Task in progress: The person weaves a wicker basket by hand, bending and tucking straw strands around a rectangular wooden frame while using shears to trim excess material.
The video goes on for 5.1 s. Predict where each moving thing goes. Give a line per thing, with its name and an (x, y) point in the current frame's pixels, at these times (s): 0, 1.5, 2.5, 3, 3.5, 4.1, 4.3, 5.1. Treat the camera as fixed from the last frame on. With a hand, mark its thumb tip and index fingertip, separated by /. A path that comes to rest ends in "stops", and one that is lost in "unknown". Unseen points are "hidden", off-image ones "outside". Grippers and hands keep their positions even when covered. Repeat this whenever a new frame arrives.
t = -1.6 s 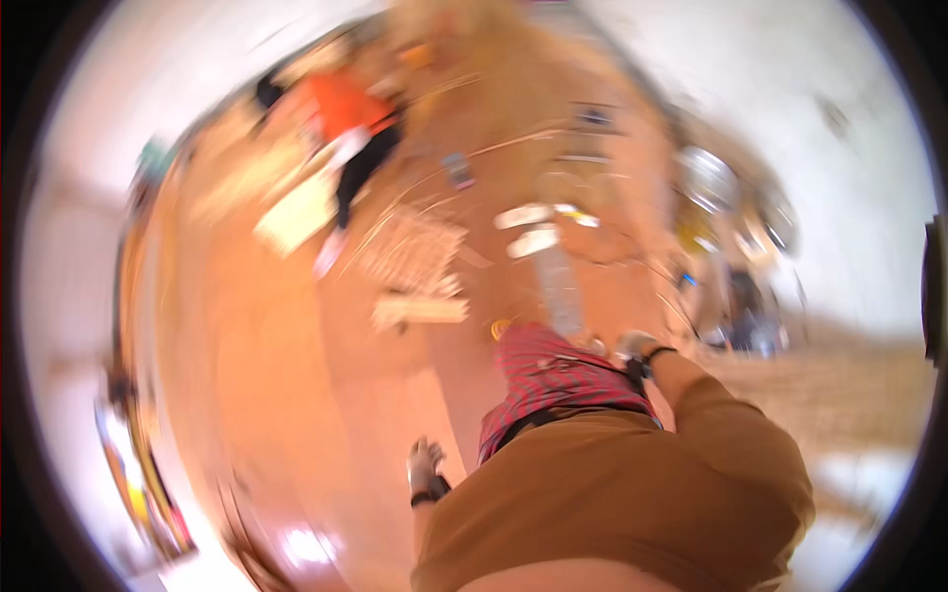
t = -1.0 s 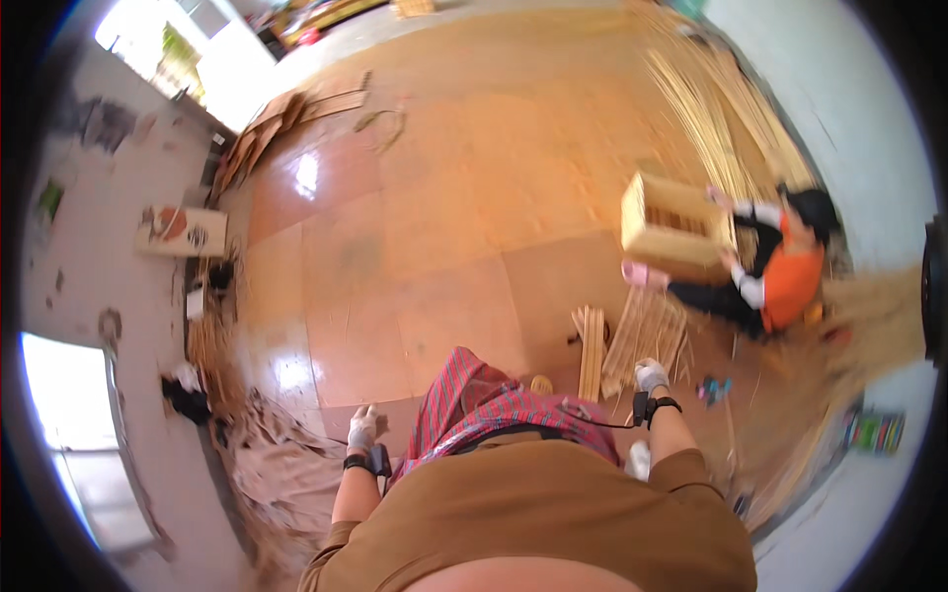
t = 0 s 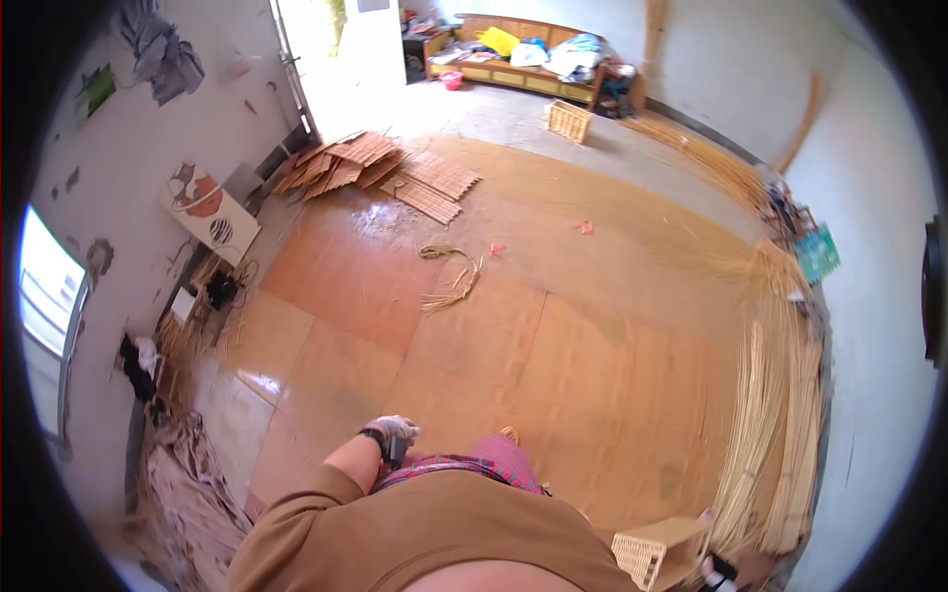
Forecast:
left hand: (421, 428)/(422, 427) (662, 133)/(662, 140) (682, 95)/(685, 101) (703, 93)/(708, 101) (743, 114)/(745, 120) (779, 140)/(779, 143) (791, 146)/(790, 148) (816, 204)/(813, 205)
right hand: (565, 510)/(563, 511) (705, 194)/(704, 194) (707, 145)/(707, 149) (701, 186)/(698, 190) (739, 170)/(736, 174) (778, 149)/(777, 151) (786, 154)/(785, 157) (797, 182)/(794, 183)

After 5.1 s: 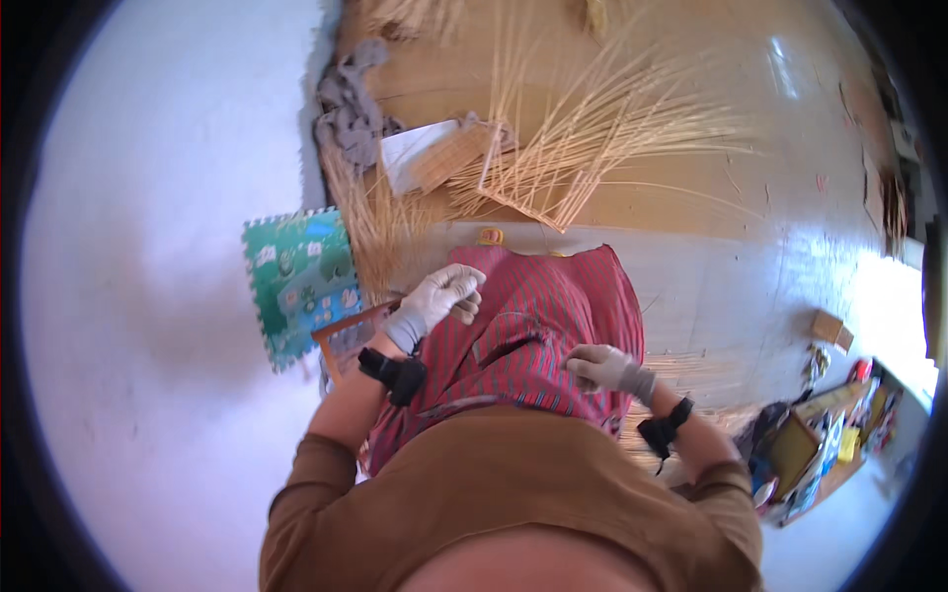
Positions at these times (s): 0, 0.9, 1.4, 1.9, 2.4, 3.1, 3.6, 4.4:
unfinished wicker basket with wooden corner posts: (530, 192) (531, 195) (558, 183) (575, 285) (514, 333) (510, 314) (512, 306) (514, 320)
left hand: (469, 279)/(480, 281) (501, 195)/(500, 189) (509, 159)/(517, 162) (511, 233)/(523, 242) (507, 290)/(513, 294) (499, 279)/(507, 280) (504, 290)/(511, 290) (482, 216)/(491, 220)
right hand: (571, 370)/(570, 370) (504, 363)/(510, 355) (494, 368)/(498, 365) (463, 359)/(473, 356) (493, 356)/(505, 356) (507, 347)/(513, 335) (507, 348)/(513, 337) (495, 383)/(506, 380)

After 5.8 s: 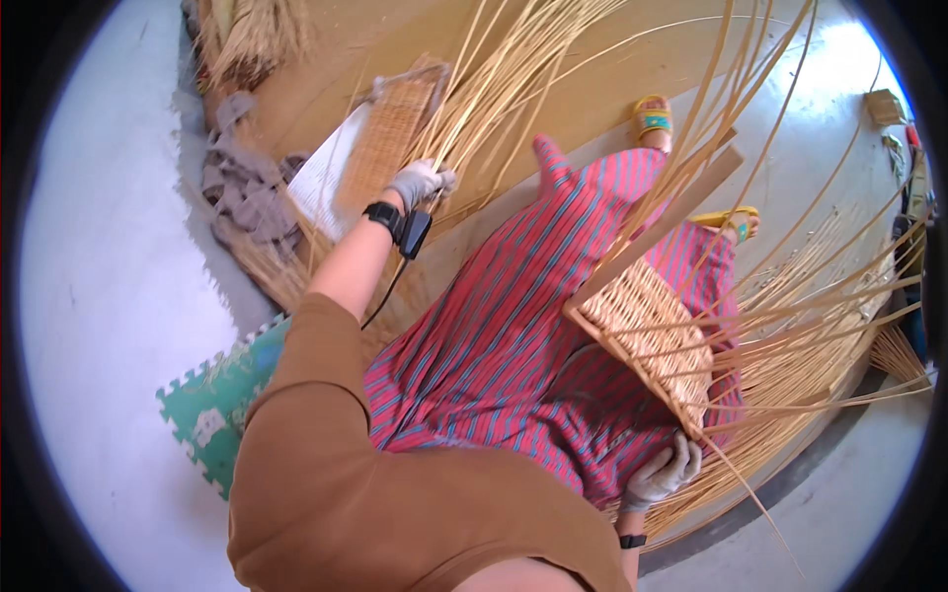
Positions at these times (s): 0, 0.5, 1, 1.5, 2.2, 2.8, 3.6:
unfinished wicker basket with wooden corner posts: (649, 333) (649, 325) (653, 296) stops
red-handled shears: hidden hidden hidden (556, 408) (586, 434) (653, 461) (642, 456)
small bunch of straw strands: (462, 104) (333, 207) (650, 300) (668, 431) (742, 410) (740, 407) (740, 427)
left hand: (455, 174)/(449, 178) (338, 236)/(364, 207) (625, 267)/(649, 250) (606, 431)/(620, 423) (697, 384)/(698, 370) (706, 401)/(701, 386) (709, 419)/(709, 407)
right hand: (672, 450)/(684, 436) (672, 437)/(684, 422) (664, 465)/(668, 458) (553, 419)/(555, 419) (591, 449)/(592, 444) (634, 463)/(669, 451) (626, 466)/(667, 455)

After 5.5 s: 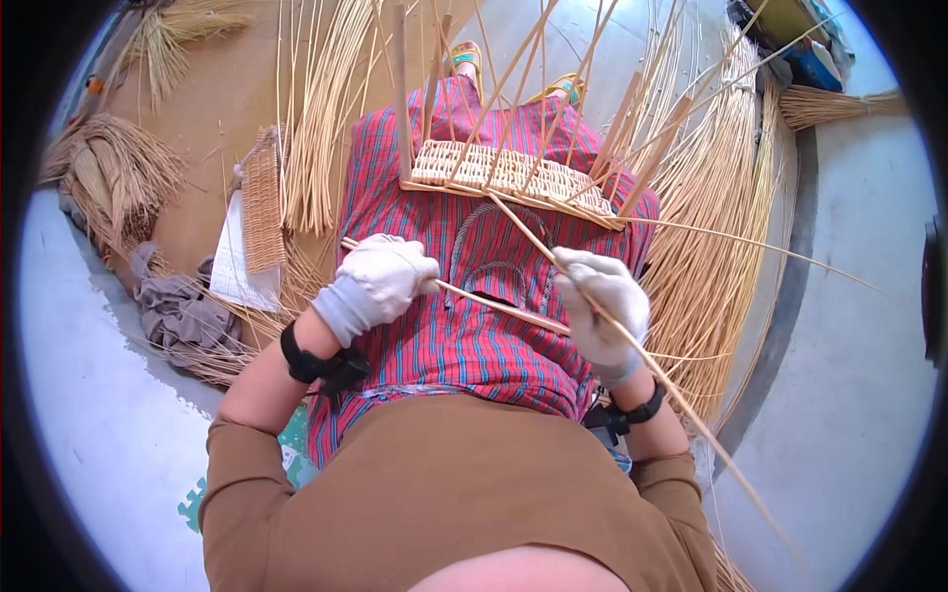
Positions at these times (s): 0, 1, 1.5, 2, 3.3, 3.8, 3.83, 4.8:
unfinished wicker basket with wooden corner posts: (511, 178) (511, 178) (504, 178) (533, 170) (496, 173) (516, 178) (518, 179) (536, 175)
single straw strand: (630, 340) (503, 356) (532, 363) (683, 203) (689, 294) (684, 247) (685, 248) (707, 252)
left hand: (435, 292)/(433, 277) (473, 207)/(488, 219) (472, 191)/(488, 205) (505, 165)/(528, 148) (498, 125)/(554, 95) (500, 159)/(547, 167) (502, 162)/(546, 171) (498, 195)/(549, 180)
right hand: (558, 281)/(579, 275) (474, 265)/(474, 249) (480, 249)/(478, 235) (622, 177)/(643, 163) (621, 237)/(602, 209) (574, 249)/(550, 215) (583, 252)/(561, 218) (608, 259)/(605, 246)

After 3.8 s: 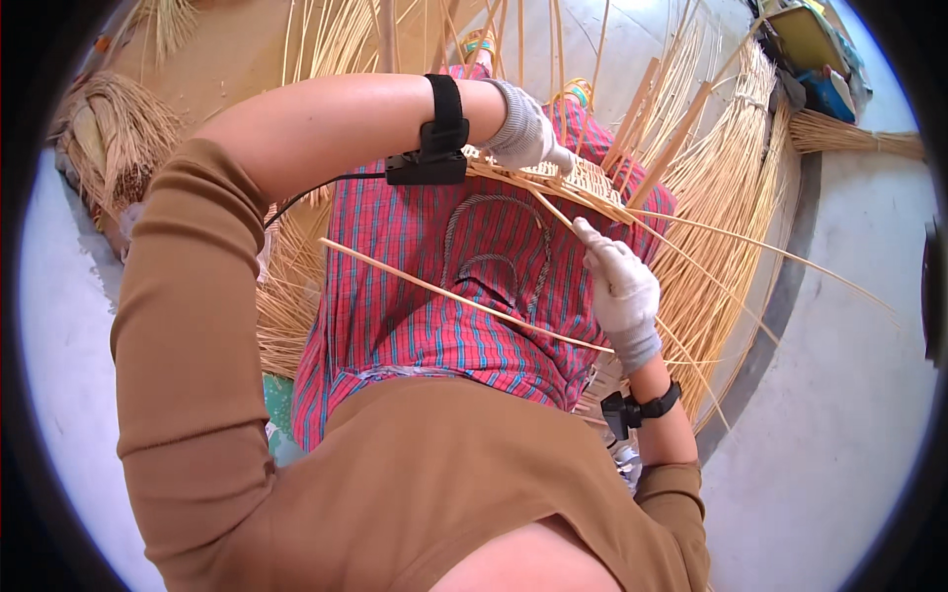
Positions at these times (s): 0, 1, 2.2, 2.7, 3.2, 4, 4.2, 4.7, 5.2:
unfinished wicker basket with wooden corner posts: (526, 170) (545, 169) (536, 169) (521, 157) (515, 170) (540, 169) (524, 166) (488, 145) (483, 131)
single straw strand: (689, 262) (710, 269) hidden hidden hidden hidden hidden hidden hidden
left hand: (513, 152)/(557, 166) (505, 186)/(558, 176) (541, 145)/(600, 145) (532, 134)/(603, 141) (540, 153)/(596, 189) (555, 187)/(592, 181) (556, 179)/(585, 172) (593, 180)/(589, 148) (597, 151)/(594, 130)
right hand: (587, 254)/(569, 218) (610, 263)/(608, 250) (578, 213)/(609, 197) (587, 252)/(575, 221) (572, 234)/(556, 198) (653, 146)/(683, 111) (623, 108)/(662, 55) (601, 180)/(629, 138) (603, 160)/(619, 149)

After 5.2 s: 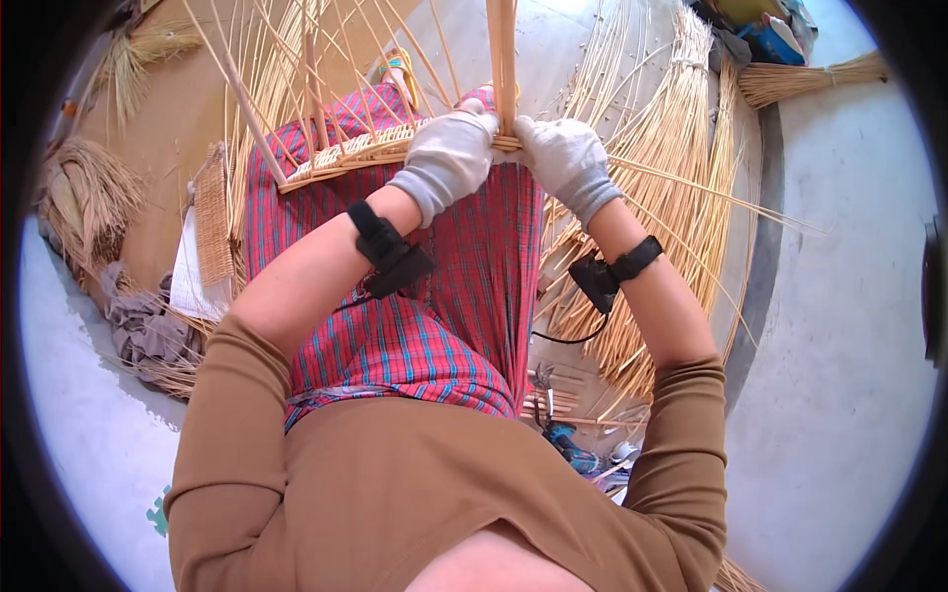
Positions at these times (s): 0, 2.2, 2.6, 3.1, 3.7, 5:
unfinished wicker basket with wooden corner posts: (388, 148) (388, 145) (388, 143) (380, 148) (383, 147) (406, 137)
left hand: (498, 141)/(493, 121) (501, 156)/(503, 135) (505, 153)/(508, 133) stops
right hand: (509, 149)/(524, 133) (538, 153)/(543, 139) (541, 176)/(537, 162) (536, 164)/(542, 157) (531, 159)/(531, 165) (505, 145)/(514, 112)

